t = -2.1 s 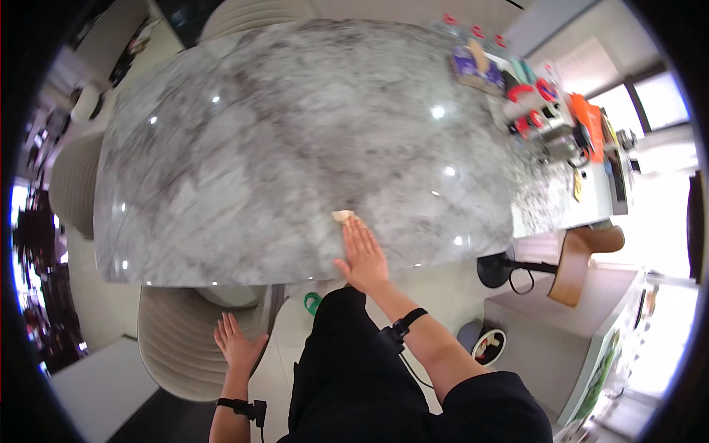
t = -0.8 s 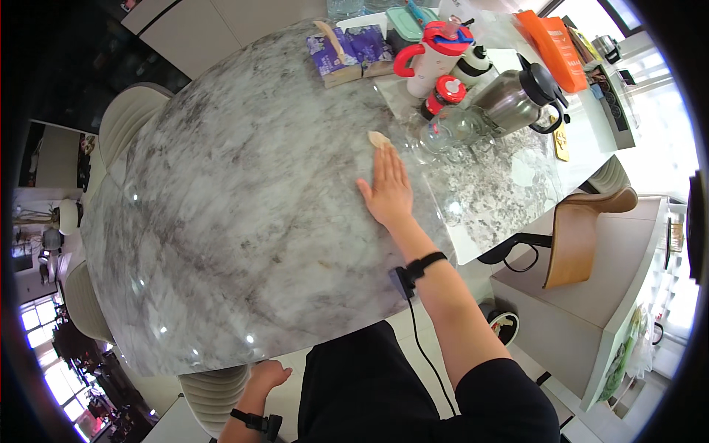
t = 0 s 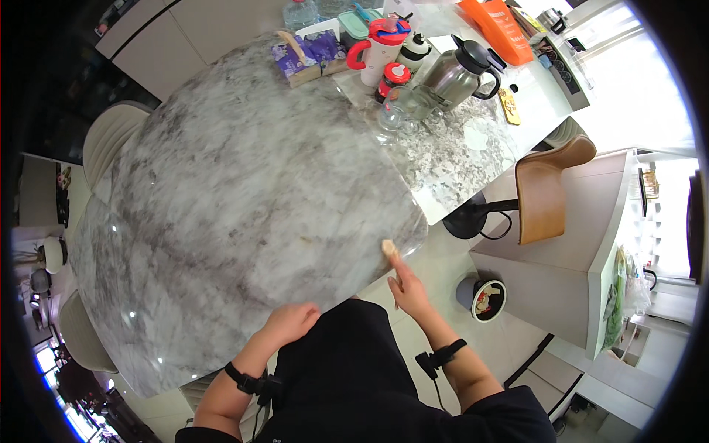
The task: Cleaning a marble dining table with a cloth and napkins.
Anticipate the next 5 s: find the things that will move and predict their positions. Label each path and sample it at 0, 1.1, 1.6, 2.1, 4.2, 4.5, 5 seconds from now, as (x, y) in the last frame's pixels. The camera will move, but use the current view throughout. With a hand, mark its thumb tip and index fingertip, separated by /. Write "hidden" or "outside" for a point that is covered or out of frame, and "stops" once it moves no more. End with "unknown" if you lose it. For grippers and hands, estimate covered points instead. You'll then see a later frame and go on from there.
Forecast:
beige paper napkin: (389, 248) (275, 287) (281, 283) (286, 290) (246, 389) (249, 379) (237, 375)
beige paper napkin: (292, 45) (290, 41) (318, 165) (345, 228) (230, 349) (204, 232) (287, 233)
left hand: (318, 314)/(315, 312) (268, 301)/(271, 292) (276, 295)/(279, 282) (279, 304)/(283, 291) (246, 397)/(242, 390) (252, 391)/(246, 382) (238, 389)/(236, 383)
right hand: (392, 271)/(402, 251) (304, 60)/(302, 50) (320, 167)/(309, 149) (340, 243)/(329, 216) (250, 369)/(226, 367) (207, 245)/(196, 223) (291, 252)/(284, 224)

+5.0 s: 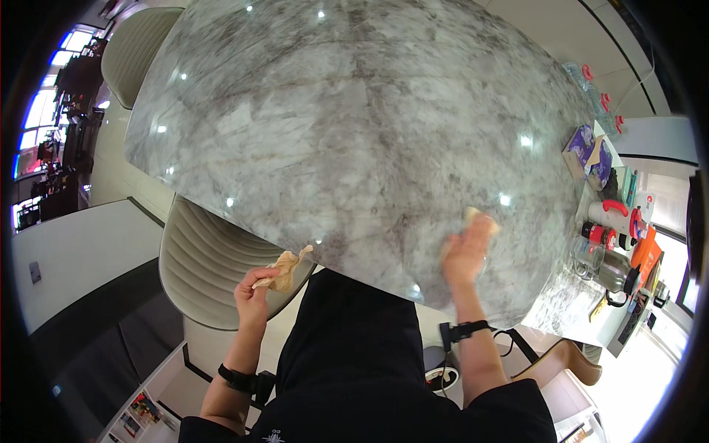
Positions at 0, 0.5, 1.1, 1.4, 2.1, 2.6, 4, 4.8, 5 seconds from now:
beige paper napkin: (285, 269) (298, 261) (322, 249) (320, 248) (291, 281) (295, 251) (317, 219) (320, 247) (292, 259)
beige paper napkin: (474, 228) (392, 257) (548, 232) (520, 140) (267, 188) (528, 115) (456, 85) (550, 241) (552, 235)
left hand: (268, 281)/(276, 275) (281, 268)/(290, 264) (303, 255)/(313, 252) (301, 258)/(310, 253) (279, 293)/(285, 289) (279, 262)/(285, 260) (298, 233)/(307, 228) (299, 258)/(311, 253) (272, 270)/(283, 264)
right hand: (452, 237)/(477, 218) (383, 272)/(397, 243) (546, 222)/(562, 228) (505, 130)/(526, 125) (271, 196)/(257, 171) (519, 109)/(535, 101) (443, 104)/(453, 79) (536, 256)/(552, 253) (550, 238)/(559, 238)

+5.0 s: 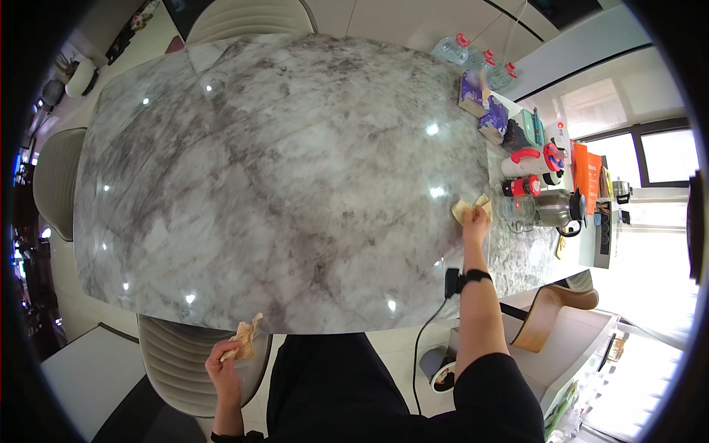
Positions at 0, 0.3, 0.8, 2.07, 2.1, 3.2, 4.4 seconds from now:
beige paper napkin: (244, 339) (234, 347) (277, 340) (457, 420) (457, 419) hidden hidden
beige paper napkin: (472, 209) (379, 224) (285, 325) (457, 420) (457, 419) hidden hidden
left hand: (233, 354)/(239, 346) (225, 355)/(231, 351) (276, 337)/(274, 324) (465, 431)/(464, 425) (467, 427)/(465, 422) outside outside
right hand: (471, 213)/(480, 207) (379, 242)/(378, 232) (301, 344)/(290, 329) (457, 419)/(461, 416) (457, 419)/(460, 415) (437, 436)/(434, 426) outside/(236, 441)

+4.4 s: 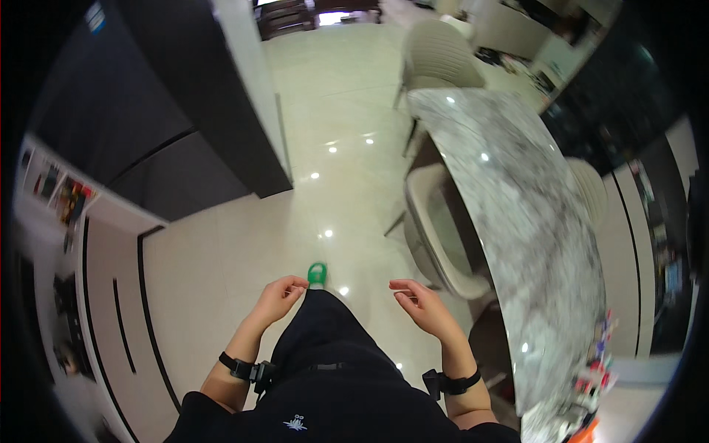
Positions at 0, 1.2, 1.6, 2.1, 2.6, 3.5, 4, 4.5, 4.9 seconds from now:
left hand: (302, 289)/(306, 285) (299, 54)/(301, 56) (327, 15)/(328, 17) (381, 2)/(382, 3) (434, 7)/(436, 10) (530, 66)/(529, 68) (581, 120)/(579, 123) (613, 181)/(612, 184) (633, 257)/(631, 260)
right hand: (397, 296)/(393, 284) (375, 26)/(373, 28) (395, 19)/(397, 21) (442, 17)/(445, 19) (466, 26)/(469, 29) (525, 64)/(526, 70) (563, 105)/(563, 111) (621, 181)/(620, 189) (640, 251)/(636, 259)

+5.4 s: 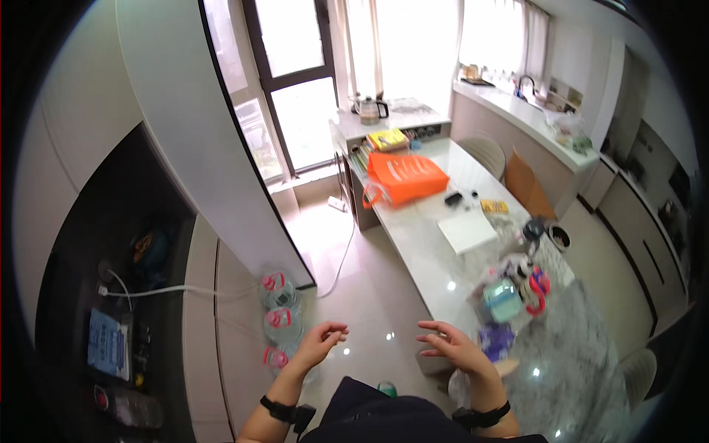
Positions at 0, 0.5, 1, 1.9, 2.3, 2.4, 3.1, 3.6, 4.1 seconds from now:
white sheer curtain: (363, 50) (363, 50) (363, 50) (360, 45) (338, 43) (329, 43) (315, 62) (314, 74) (335, 59)
left hand: (339, 335)/(344, 328) (336, 186)/(339, 184) (347, 119)/(346, 116) (353, 48)/(350, 46) (296, 44)/(299, 36) (273, 54)/(276, 47) (244, 75)/(241, 77) (252, 91)/(248, 90) (305, 143)/(300, 144)
right hand: (428, 340)/(420, 328) (388, 208)/(386, 209) (412, 163)/(411, 166) (384, 124)/(390, 133) (391, 131)/(394, 136) (391, 131)/(393, 136) (394, 134)/(394, 138) (386, 131)/(389, 135) (387, 147)/(392, 150)

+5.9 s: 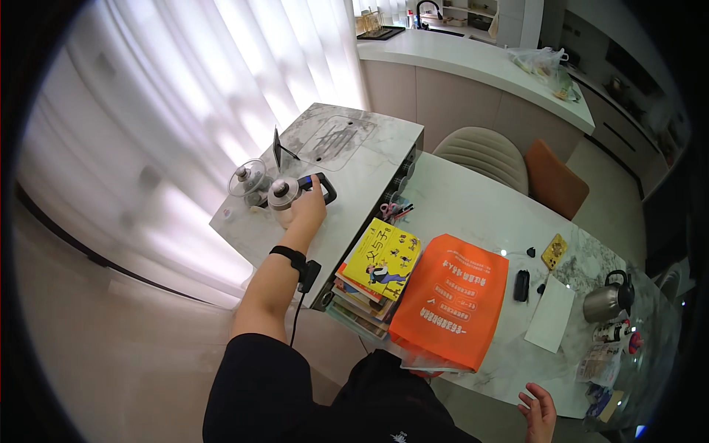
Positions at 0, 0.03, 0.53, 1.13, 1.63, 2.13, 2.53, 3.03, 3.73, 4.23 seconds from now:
left hand: (317, 205)/(310, 174) (317, 204)/(310, 174) (314, 205)/(308, 175) (315, 204)/(309, 175) (314, 201)/(311, 172) (312, 201)/(306, 170) (395, 247)/(396, 227) (529, 385)/(535, 377) outside unknown
right hand: (535, 400)/(533, 387) (536, 400)/(533, 387) (536, 407)/(534, 393) (537, 411)/(535, 398) (538, 416)/(537, 402) (536, 414)/(534, 402) (534, 430)/(539, 411) unknown

